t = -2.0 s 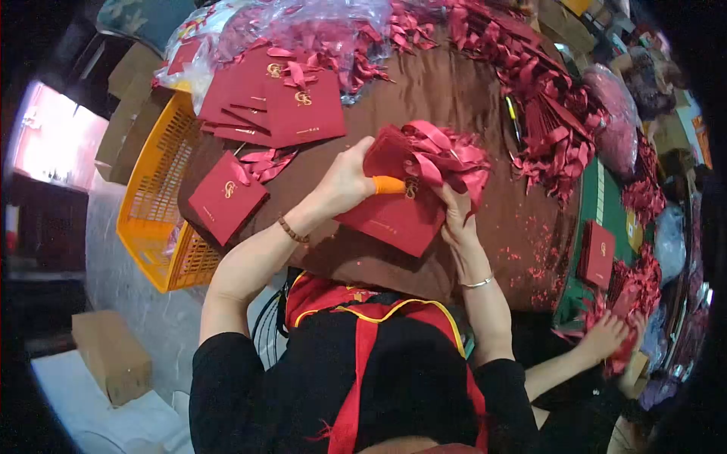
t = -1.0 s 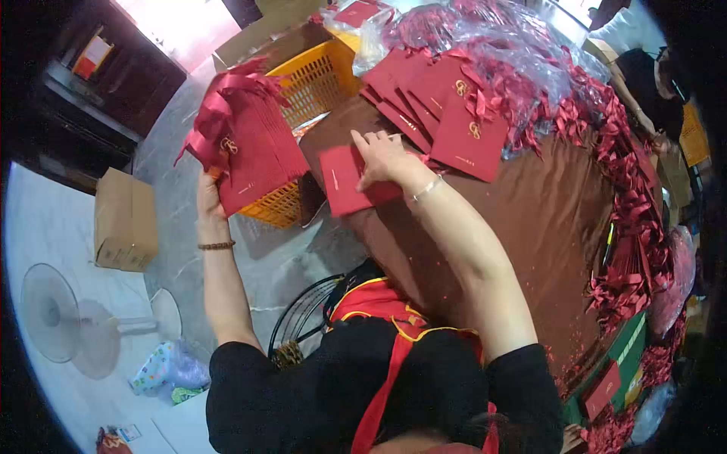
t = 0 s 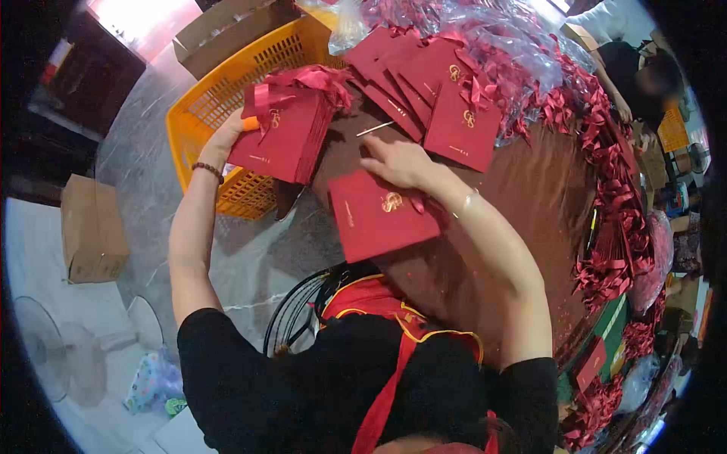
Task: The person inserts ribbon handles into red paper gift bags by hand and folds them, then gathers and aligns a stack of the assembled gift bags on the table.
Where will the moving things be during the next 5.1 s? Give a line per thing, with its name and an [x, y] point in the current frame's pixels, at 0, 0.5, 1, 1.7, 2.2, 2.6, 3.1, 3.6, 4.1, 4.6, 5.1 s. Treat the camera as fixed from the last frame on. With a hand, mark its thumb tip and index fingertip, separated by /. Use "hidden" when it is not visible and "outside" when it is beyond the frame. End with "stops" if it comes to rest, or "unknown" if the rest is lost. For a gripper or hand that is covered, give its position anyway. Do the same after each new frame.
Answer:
stack of red gift bags with ribbon handles: [284, 131] [329, 135] [330, 128] [347, 124] [340, 124] [359, 126] stops
bundle of red gift bags: [384, 212] [410, 205] [409, 229] [443, 239] [451, 244] [455, 247] [496, 248] [493, 142] [542, 177] [569, 199] [580, 212]
red gift bags with gold logo: [434, 74] [434, 74] [434, 74] [434, 74] [434, 74] [434, 74] [434, 74] [434, 74] [434, 74] [454, 88] [527, 190]
left hand: [264, 119]/[275, 105] [317, 122]/[327, 106] [321, 114]/[331, 92] [329, 112]/[335, 78] [326, 109]/[331, 76] [314, 87]/[323, 57] [476, 223]/[487, 198] [460, 138]/[443, 119] [514, 148]/[512, 125] [455, 78]/[438, 39] [520, 168]/[555, 156]
right hand: [364, 163]/[370, 144] [392, 161]/[406, 151] [378, 190]/[384, 180] [425, 190]/[425, 188] [439, 193]/[440, 195] [443, 196]/[445, 193] [483, 190]/[489, 179] [503, 161]/[510, 149] [540, 188]/[540, 176] [560, 211]/[553, 196] [568, 227]/[561, 205]

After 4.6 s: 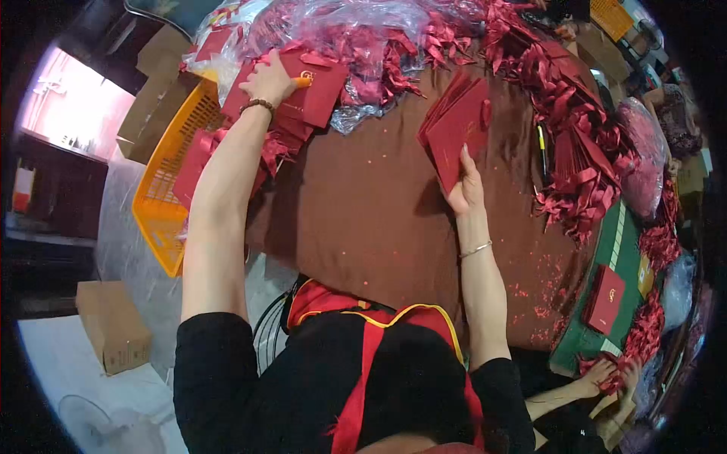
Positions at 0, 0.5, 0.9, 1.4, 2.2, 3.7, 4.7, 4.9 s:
bundle of red gift bags: [457, 131] [476, 138] [483, 161] [462, 157] [463, 165] [492, 183] [484, 175] [484, 174]
red gift bags with gold logo: [304, 89] [388, 148] [395, 138] [433, 119] hidden hidden hidden hidden
red gift bags with gold logo: hidden [266, 98] [266, 98] [266, 98] [276, 101] [411, 160] hidden hidden
left hand: [302, 79]/[270, 55] [368, 131]/[406, 95] [374, 135]/[381, 94] [422, 132]/[433, 107] [281, 95]/[249, 75] [388, 156]/[412, 122] [303, 76]/[282, 61] [278, 96]/[252, 81]
right hand: [467, 148]/[455, 136] [481, 162]/[466, 140] [485, 185]/[473, 163] [471, 175]/[478, 154] [474, 185]/[470, 170] [488, 209]/[480, 176] [490, 199]/[483, 182] [490, 200]/[484, 184]

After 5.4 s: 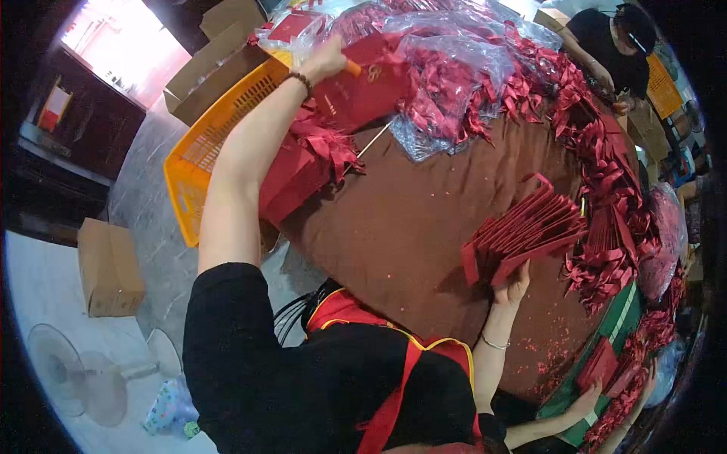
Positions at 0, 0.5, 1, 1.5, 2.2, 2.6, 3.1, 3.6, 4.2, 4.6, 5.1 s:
bundle of red gift bags: [523, 235] [525, 242] [516, 240] [531, 241] [518, 243] [519, 245] [518, 245] [514, 244] [514, 245] [535, 249] [540, 265]
red gift bags with gold logo: [363, 82] [475, 202] [515, 201] hidden hidden hidden hidden hidden hidden hidden hidden
red gift bags with gold logo: hidden [335, 90] [335, 90] [335, 90] [338, 93] [335, 58] [353, 56] [384, 118] [367, 131] [494, 163] [549, 225]
left hand: [347, 63]/[341, 52] [452, 176]/[471, 160] [479, 177]/[504, 143] [516, 230]/[525, 203] [333, 97]/[315, 93] [319, 60]/[320, 58] [335, 53]/[340, 45] [372, 86]/[381, 77] [380, 97]/[370, 95] [481, 122]/[471, 120] [521, 225]/[555, 199]
right hand: [525, 263]/[523, 242] [524, 277]/[520, 246] [515, 267]/[519, 239] [521, 265]/[523, 239] [526, 278]/[522, 253] [525, 283]/[522, 255] [524, 281]/[520, 255] [523, 281]/[518, 253] [526, 282]/[523, 253] [531, 278]/[526, 253] [535, 297]/[533, 266]

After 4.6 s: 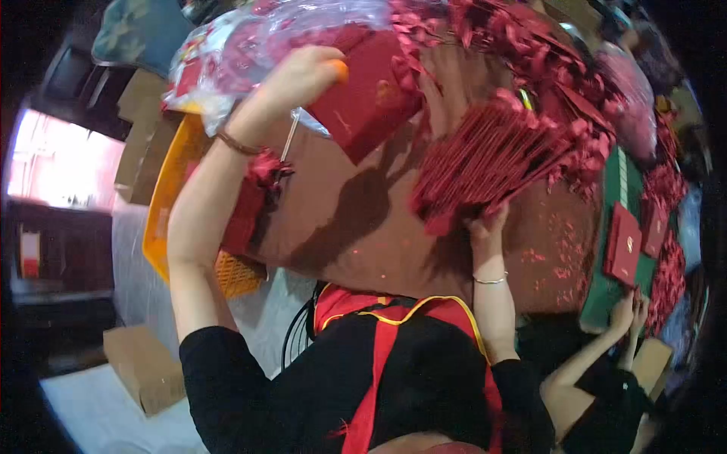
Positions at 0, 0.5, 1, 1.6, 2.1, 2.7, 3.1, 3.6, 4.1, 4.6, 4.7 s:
bundle of red gift bags: [488, 159] [493, 171] [487, 164] [462, 151] [449, 176] [431, 175] [414, 176] [413, 181] [431, 182] [442, 166] [445, 162]
red gift bags with gold logo: [366, 96] [471, 126] hidden hidden hidden hidden hidden hidden hidden hidden hidden
left hand: [339, 69]/[337, 73] [444, 140]/[466, 97] [429, 132]/[435, 100] [428, 168]/[440, 113] [406, 183]/[441, 126] [398, 187]/[411, 109] [399, 178]/[354, 96] [388, 215]/[358, 123] [415, 197]/[394, 128] [430, 181]/[406, 130] [426, 166]/[414, 138]
right hand: [498, 190]/[483, 167] [508, 207]/[493, 176] [495, 198]/[493, 167] [442, 195]/[464, 165] [536, 156]/[541, 130] [451, 142]/[446, 125] [449, 209]/[469, 122] [433, 232]/[480, 134] [440, 220]/[480, 142] [451, 194]/[481, 144] [453, 185]/[482, 138]

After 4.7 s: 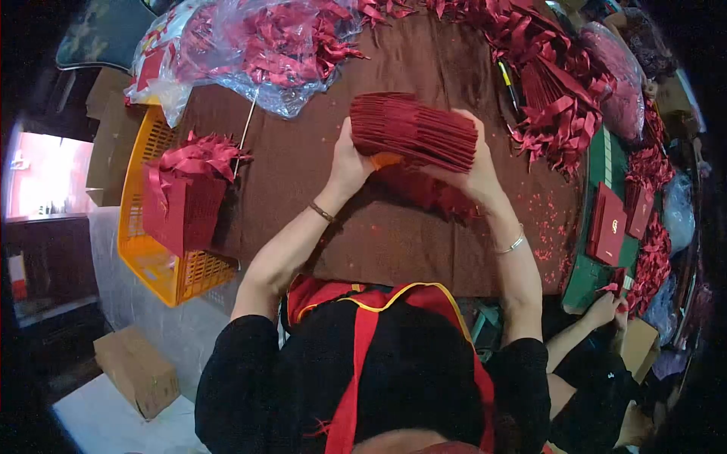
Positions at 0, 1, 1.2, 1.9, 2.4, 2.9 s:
bundle of red gift bags: [413, 142] [448, 153] [443, 156] [444, 152] [436, 152] [418, 151]
left hand: [391, 147]/[379, 116] [411, 153]/[427, 114] [410, 153]/[428, 116] [404, 154]/[424, 115] [402, 154]/[426, 107] [390, 149]/[414, 105]
right hand: [423, 167]/[455, 114] [451, 189]/[480, 102] [449, 172]/[464, 124] [560, 90]/[526, 48] [446, 147]/[467, 91] [410, 143]/[440, 116]

